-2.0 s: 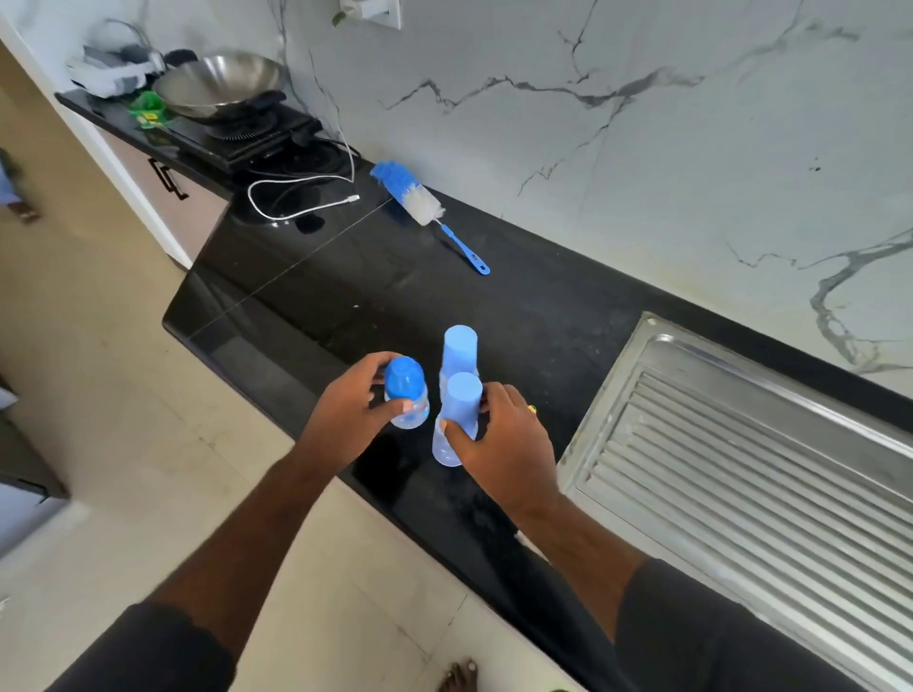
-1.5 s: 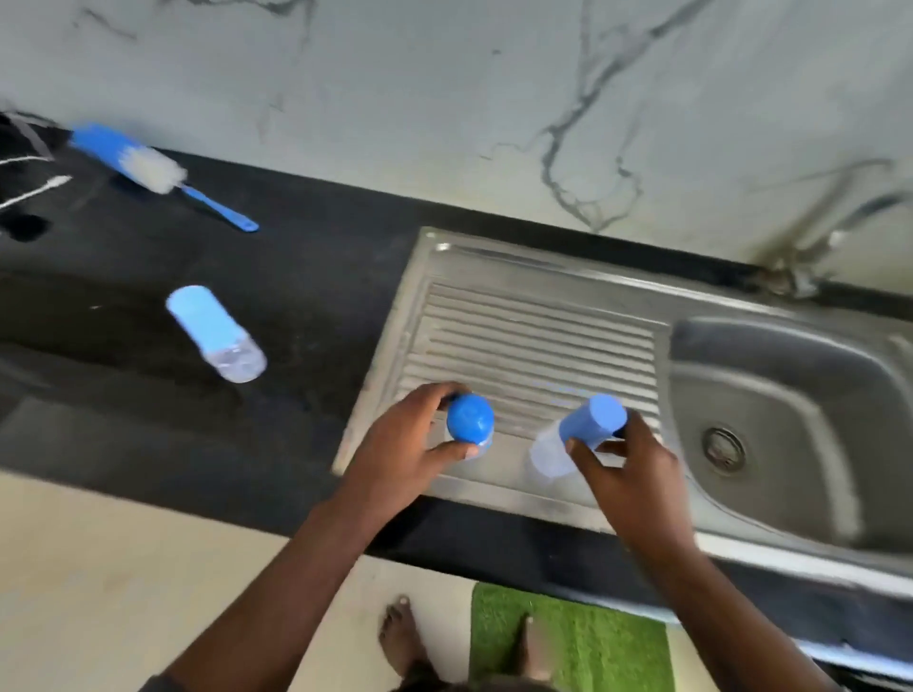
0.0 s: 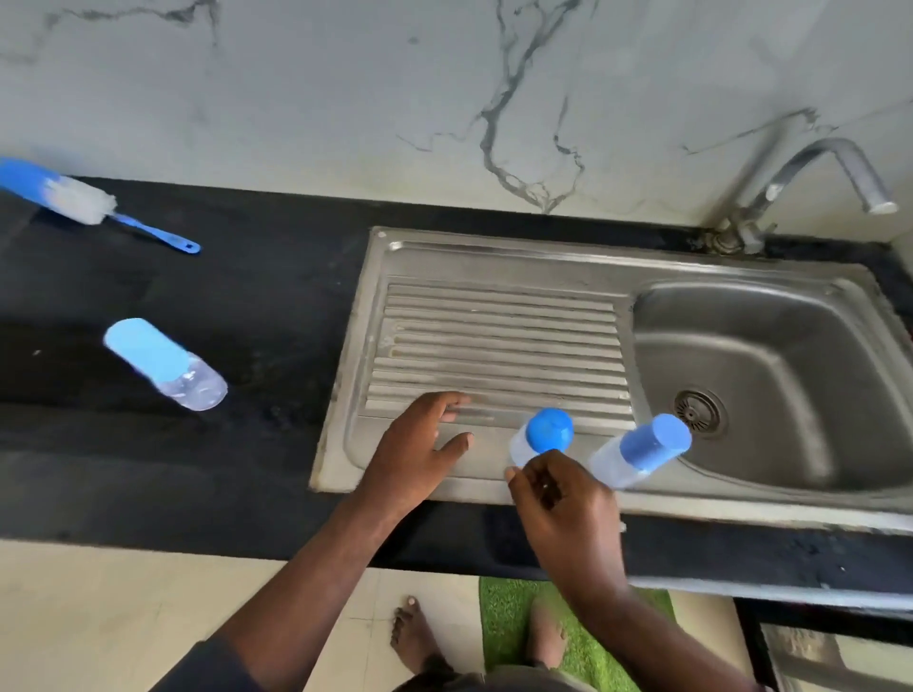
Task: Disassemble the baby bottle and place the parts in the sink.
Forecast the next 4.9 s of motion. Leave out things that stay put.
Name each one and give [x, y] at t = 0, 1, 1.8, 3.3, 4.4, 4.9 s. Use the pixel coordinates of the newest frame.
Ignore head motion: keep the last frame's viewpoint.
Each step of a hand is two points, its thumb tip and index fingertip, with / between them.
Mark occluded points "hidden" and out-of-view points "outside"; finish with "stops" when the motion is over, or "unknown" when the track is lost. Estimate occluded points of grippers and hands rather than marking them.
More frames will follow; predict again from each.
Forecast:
clear baby bottle body: [193, 382] [220, 393] [447, 420] hidden [851, 370] outside
light blue cylindrical bottle cap: [143, 348] [191, 352] [477, 382] outside [770, 408] [798, 420]
blue screw ring: hidden hidden hidden outside [740, 376] [787, 383]
clear bottle nipple: hidden hidden hidden hidden [747, 362] [808, 380]
left hand: [470, 435]/[469, 397] [206, 385]/[198, 356] [478, 418]/[466, 385] outside [758, 406]/[730, 371] [783, 404]/[752, 330]
right hand: [513, 472]/[532, 493] [189, 369]/[208, 354] [470, 405]/[477, 372] outside [765, 414]/[758, 398] [789, 347]/[778, 366]

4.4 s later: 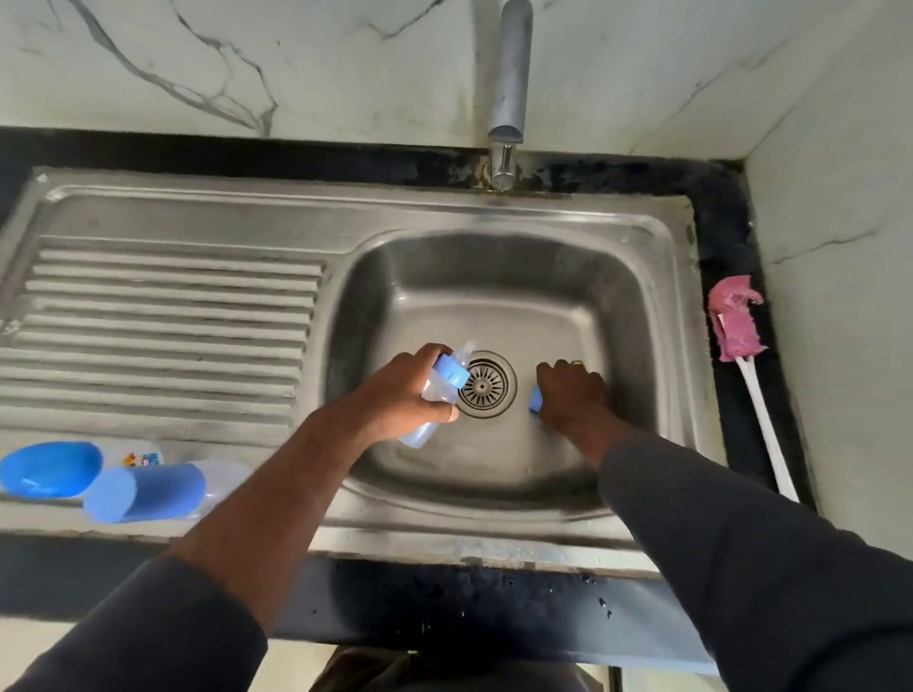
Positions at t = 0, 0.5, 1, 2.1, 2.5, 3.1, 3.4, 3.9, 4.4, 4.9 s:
clear baby bottle body: [431, 407] [465, 384] [483, 403] [486, 382] [467, 392] [424, 424] [477, 374] stops
light blue cylindrical bottle cap: [536, 399] [548, 415] stops
blue screw ring: [451, 371] [495, 385] [516, 401] [523, 372] [521, 375] [529, 410] [520, 402] [483, 399] [497, 411] [503, 422]
clear bottle nipple: [465, 352] [522, 382] hidden [547, 381] [542, 377] [543, 409] [537, 405] [487, 404] [501, 418] [501, 439]
left hand: [456, 414]/[449, 362] [477, 414]/[473, 311] [480, 423]/[481, 373] [475, 420]/[506, 344] [470, 427]/[467, 372] [394, 430]/[439, 401] [458, 406]/[457, 377] [479, 396]/[495, 395] [492, 403]/[503, 393] [511, 432]/[514, 422]
right hand: [543, 402]/[547, 381] [515, 335]/[508, 358] [492, 405]/[512, 400] [505, 398]/[513, 363] [507, 404]/[515, 364] [510, 431]/[521, 398] [498, 423]/[518, 393] [489, 420]/[478, 390] [500, 420]/[493, 404] [513, 429]/[510, 420]

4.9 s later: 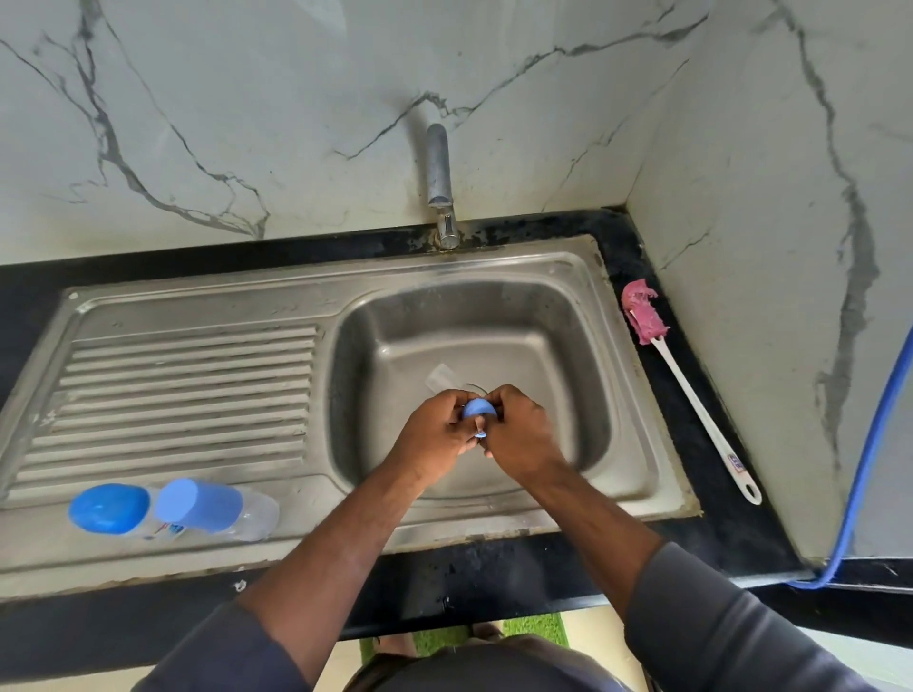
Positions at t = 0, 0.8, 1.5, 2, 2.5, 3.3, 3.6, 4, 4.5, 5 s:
blue screw ring: [479, 414] [482, 420] [510, 420] [471, 407] [480, 442] [487, 448] stops
clear bottle nipple: [479, 427] [458, 419] [449, 425] [451, 416] [437, 433] [443, 398] hidden hidden hidden hidden
left hand: [486, 418]/[486, 408] [458, 419]/[469, 419] [443, 422]/[439, 426] [456, 407]/[461, 405] [438, 424]/[439, 424] [448, 403]/[443, 389] [435, 410]/[432, 404] [427, 409]/[430, 399] [314, 543]/[323, 514] [202, 557]/[192, 589]
right hand: [488, 418]/[484, 412] [490, 424]/[476, 409] [524, 427]/[502, 421] [471, 413]/[461, 415] [486, 447]/[479, 430] [487, 393]/[482, 391] [494, 393]/[483, 389] [479, 380]/[472, 384] [334, 461]/[307, 446] [176, 542]/[176, 485]

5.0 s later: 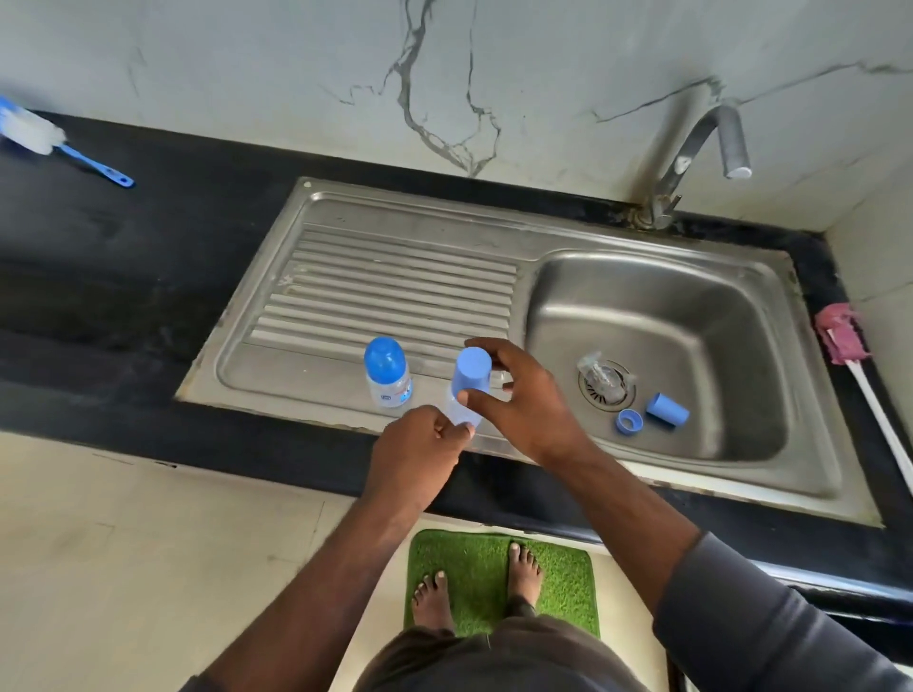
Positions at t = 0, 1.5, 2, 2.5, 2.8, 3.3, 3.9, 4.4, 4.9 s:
clear baby bottle body: [462, 408] [586, 392] [591, 401] [635, 400] [634, 391] [662, 351] [655, 349] [593, 363] [613, 355]
light blue cylindrical bottle cap: [472, 371] [678, 401] [670, 400] [682, 398] stops
blue screw ring: hidden [630, 360] [634, 363] [678, 390] [686, 384] [714, 364] [706, 367] [702, 374] [732, 381]
clear bottle nipple: hidden [627, 350] [632, 356] [668, 377] [693, 392] [719, 382] [712, 383] [711, 393] [738, 401]
left hand: [467, 419]/[451, 443] [607, 396]/[613, 360] [625, 406]/[622, 360] [642, 430]/[661, 355] [633, 415]/[643, 369] [664, 381]/[661, 326] [648, 349]/[643, 330] [604, 376]/[575, 362] [637, 356]/[629, 348]
right hand: [463, 398]/[469, 352] [680, 406]/[686, 396] [685, 429]/[685, 409] [656, 392]/[651, 404] [664, 388]/[657, 397] [680, 385]/[689, 363] [675, 391]/[684, 365] [678, 398]/[691, 376] [706, 396]/[715, 377]

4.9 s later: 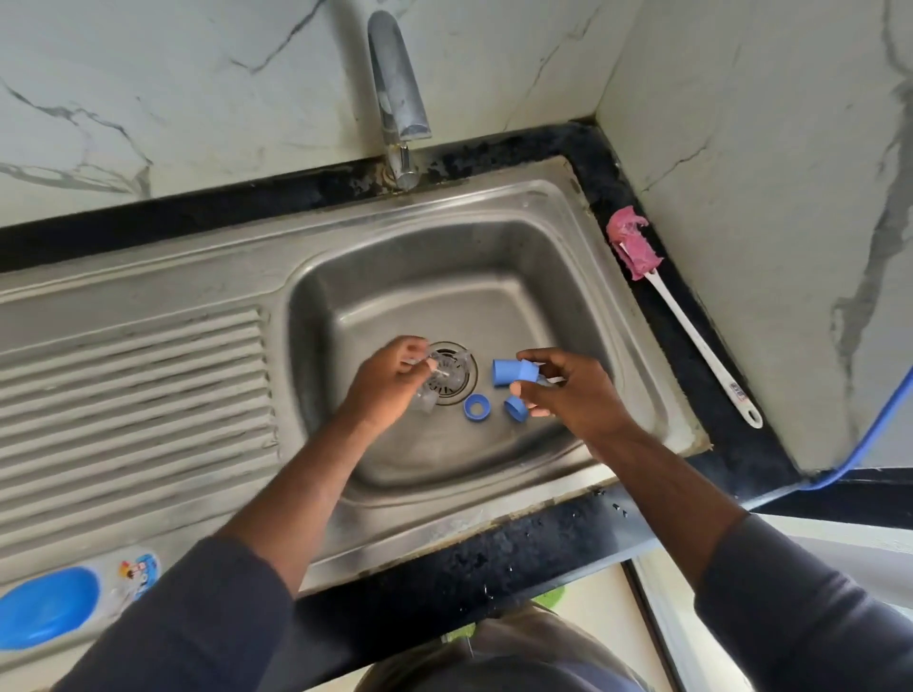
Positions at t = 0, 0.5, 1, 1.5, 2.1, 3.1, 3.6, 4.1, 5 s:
blue screw ring: [528, 374] [461, 394] [474, 404] [471, 421] [494, 399] [444, 427] [457, 436] stops
clear bottle nipple: [548, 381] [467, 403] [477, 427] [454, 423] [440, 388] [412, 392] [448, 366] hidden hidden
left hand: [435, 363]/[428, 349] [450, 400]/[464, 387] [482, 420]/[478, 410] [457, 416]/[470, 413] [436, 382]/[445, 396] [404, 390]/[404, 397] [444, 366]/[442, 362] [408, 378]/[404, 368] [312, 481]/[320, 470]
right hand: [514, 390]/[519, 358] [491, 398]/[470, 383] [477, 421]/[473, 405] [480, 426]/[465, 400] [498, 410]/[478, 389] [444, 421]/[449, 422] [460, 372]/[449, 359] [481, 342]/[473, 341] [335, 424]/[324, 412]

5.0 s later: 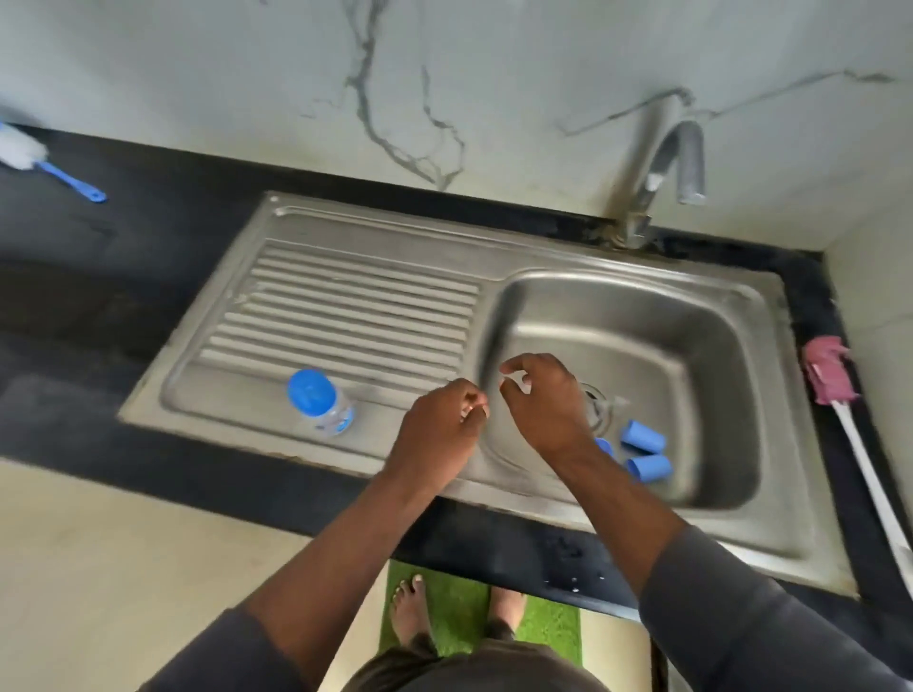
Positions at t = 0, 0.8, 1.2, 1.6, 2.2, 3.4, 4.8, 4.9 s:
baby bottle with cartoon print: [334, 414] [306, 418] [467, 404] [507, 407] [556, 410] [573, 410] [576, 374] [571, 372]
bright blue dome cap: [311, 391] [292, 386] [482, 383] [617, 426] [634, 409] [621, 463] stops
blue screw ring with nipple: hidden hidden hidden hidden [584, 387] [602, 400] [629, 387] [628, 387]
left hand: [481, 409]/[487, 406] [319, 430]/[277, 375] [489, 413]/[472, 392] [632, 455]/[618, 429] [594, 426]/[577, 390] [578, 436]/[572, 393] [578, 352]/[576, 347] [567, 337]/[567, 349]
right hand: [507, 382]/[501, 371] [282, 406]/[290, 371] [465, 377]/[472, 367] [632, 385]/[649, 419] [627, 407]/[623, 395] [586, 405]/[595, 408] [609, 406]/[619, 376] [606, 411]/[616, 374]

